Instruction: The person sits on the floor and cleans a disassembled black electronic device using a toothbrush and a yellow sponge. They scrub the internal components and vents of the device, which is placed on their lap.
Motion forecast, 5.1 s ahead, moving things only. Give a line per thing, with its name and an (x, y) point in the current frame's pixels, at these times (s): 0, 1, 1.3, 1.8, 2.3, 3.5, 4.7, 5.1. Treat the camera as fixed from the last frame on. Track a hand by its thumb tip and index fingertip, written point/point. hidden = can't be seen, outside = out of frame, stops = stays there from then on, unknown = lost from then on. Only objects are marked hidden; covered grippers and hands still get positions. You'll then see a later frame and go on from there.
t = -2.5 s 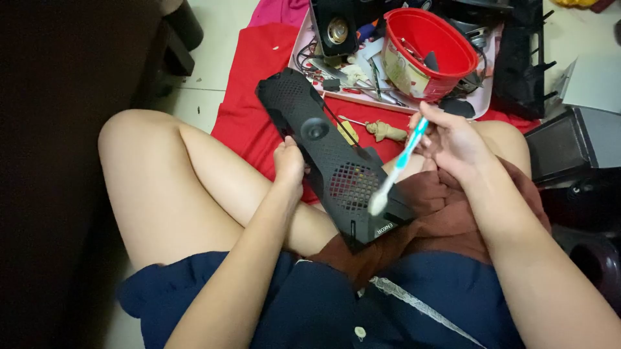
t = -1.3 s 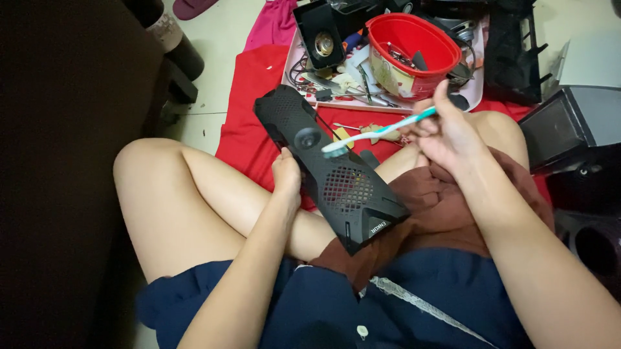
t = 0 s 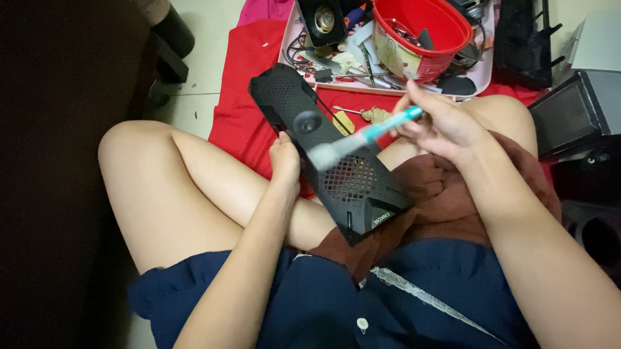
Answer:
black speaker grille panel: (323, 152) (332, 149) (338, 145) (303, 94) (369, 142) (322, 150) (272, 119) (272, 119)
teal and white toothbrush: (372, 134) (381, 76) stops
brown cloth: (444, 206) (444, 206) (483, 199) (352, 194) (347, 223) (371, 201) (431, 167) (439, 165)
left hand: (284, 134)/(295, 141) (269, 125)/(319, 126) (280, 108)/(327, 117) (272, 63)/(314, 64) (363, 68)/(395, 111) (312, 83)/(346, 100) (426, 234)/(411, 219) (463, 219)/(452, 224)
right hand: (411, 79)/(393, 108) (459, 103)/(463, 98) (487, 152)/(538, 162) (335, 177)/(309, 135) (401, 100)/(410, 60) (382, 145)/(360, 122) (477, 172)/(487, 171) (471, 152)/(498, 183)

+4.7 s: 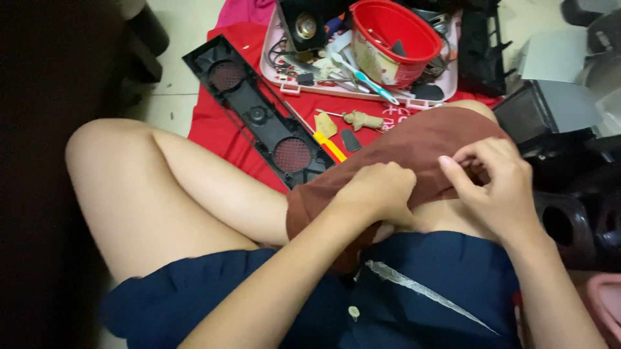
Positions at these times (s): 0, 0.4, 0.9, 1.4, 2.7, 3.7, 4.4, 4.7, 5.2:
brown cloth: (408, 160) (414, 159) (425, 252) (419, 231) stops
thin yellow sponge: (325, 124) (325, 124) (325, 124) (315, 122) (299, 175) (306, 158) (299, 159) (304, 153) (303, 150)
left hand: (404, 223)/(390, 210) (437, 207)/(427, 213) (481, 218)/(473, 232) (329, 168)/(351, 185) (293, 166)/(283, 174) (283, 173)/(282, 171) stops
right hand: (449, 163)/(457, 162) (441, 148)/(464, 177) (412, 153)/(422, 151) (329, 124)/(334, 126) (309, 172)/(318, 171) (317, 160)/(327, 161) (310, 166)/(317, 167) (316, 161)/(325, 163) (315, 158)/(324, 160)

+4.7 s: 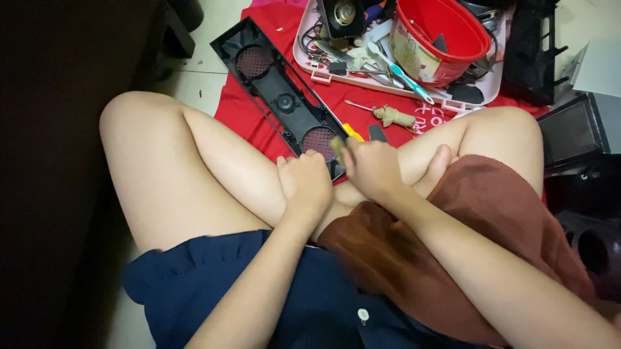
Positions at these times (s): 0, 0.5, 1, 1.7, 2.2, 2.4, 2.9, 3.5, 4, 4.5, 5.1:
thin yellow sponge: (338, 147) (338, 143) (328, 158) (334, 144) (341, 142) (338, 144) (326, 155) (334, 142) (319, 149) (320, 145) (322, 140)
left hand: (313, 166)/(310, 163) (311, 165)/(310, 163) (312, 166)/(311, 163) (311, 165)/(309, 161) (310, 165)/(309, 162) (311, 165)/(310, 162) (312, 166)/(310, 163) (317, 169)/(312, 167) (319, 169)/(313, 166) (319, 167)/(313, 161) (336, 173)/(326, 163)
right hand: (347, 154)/(355, 157) (346, 151)/(355, 154) (334, 159)/(343, 164) (344, 149)/(352, 152) (341, 152)/(350, 153) (344, 148)/(354, 151) (335, 156)/(345, 161) (341, 145)/(351, 149) (325, 152)/(338, 154) (323, 151)/(335, 150) (331, 140)/(343, 140)

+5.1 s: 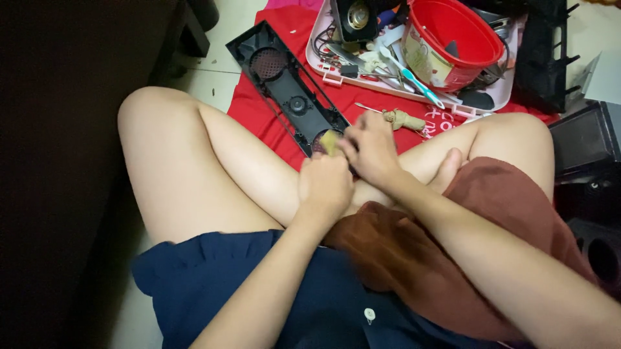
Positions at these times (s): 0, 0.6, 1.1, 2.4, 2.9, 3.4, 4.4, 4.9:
thin yellow sponge: (330, 142) (334, 143) (333, 144) (346, 134) (352, 134) (324, 151) (327, 152) (335, 143)
left hand: (343, 175)/(333, 165) (352, 182)/(344, 181) (354, 182)/(345, 181) (355, 186)/(345, 185) (357, 184)/(346, 183) (355, 186)/(346, 187) (355, 184)/(347, 185) (358, 181)/(351, 183)
right hand: (339, 143)/(351, 143) (343, 142)/(350, 144) (340, 141)/(350, 143) (356, 132)/(364, 137) (361, 133)/(368, 137) (333, 148)/(338, 147) (339, 152)/(342, 147) (344, 142)/(349, 143)

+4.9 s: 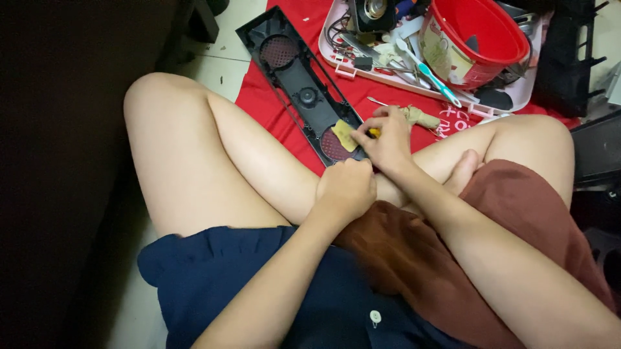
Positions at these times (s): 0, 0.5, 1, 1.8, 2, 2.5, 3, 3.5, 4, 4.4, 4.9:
black speaker grille panel: (308, 96) (305, 95) (307, 96) (381, 166) (373, 178) (364, 183) stops
thin yellow sponge: (344, 135) (342, 138) (345, 126) (390, 124) (362, 165) (383, 126) (365, 160) (366, 162) (397, 119) (390, 125) (380, 133)
left hand: (368, 177)/(360, 178) (291, 99)/(261, 91) (294, 94)/(280, 91) (349, 141)/(348, 142) (344, 151)/(344, 160) (351, 159)/(339, 158) (354, 129)/(335, 150) stops
right hand: (354, 135)/(360, 135) (352, 141)/(356, 141) (354, 129)/(358, 128) (405, 128)/(410, 128) (376, 163)/(382, 164) (388, 131)/(395, 131) (371, 157)/(377, 161) (369, 154)/(376, 164) (398, 129)/(404, 134) (398, 126)/(396, 139) (393, 132)/(393, 135)

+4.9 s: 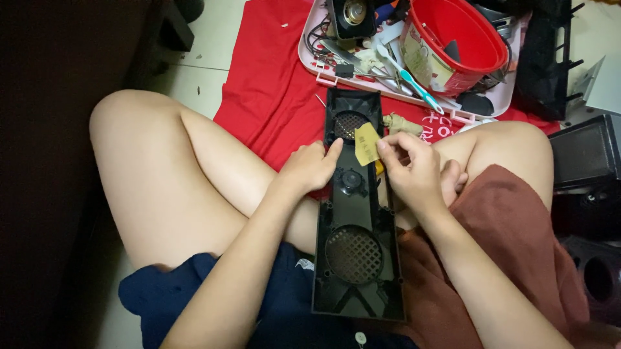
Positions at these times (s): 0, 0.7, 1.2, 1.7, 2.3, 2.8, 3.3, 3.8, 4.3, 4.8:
thin yellow sponge: (367, 143) (358, 158) (361, 155) (364, 154) (340, 121) (357, 165) (363, 147) (364, 138) (360, 155) (363, 146)
left hand: (339, 140)/(323, 156) (339, 138)/(323, 155) (347, 133)/(331, 120) (358, 143)/(352, 140) (323, 114)/(319, 112) (353, 149)/(350, 148) (354, 130)/(351, 124) (351, 128)/(344, 125) (342, 134)/(336, 132) (342, 133)/(340, 129)
right hand: (380, 143)/(380, 146) (372, 156)/(374, 153) (375, 152)/(376, 149) (373, 150)/(376, 147) (387, 133)/(391, 133) (393, 132)/(393, 134) (392, 134)/(391, 139) (375, 144)/(379, 142) (373, 155)/(375, 149) (377, 145)/(378, 139)

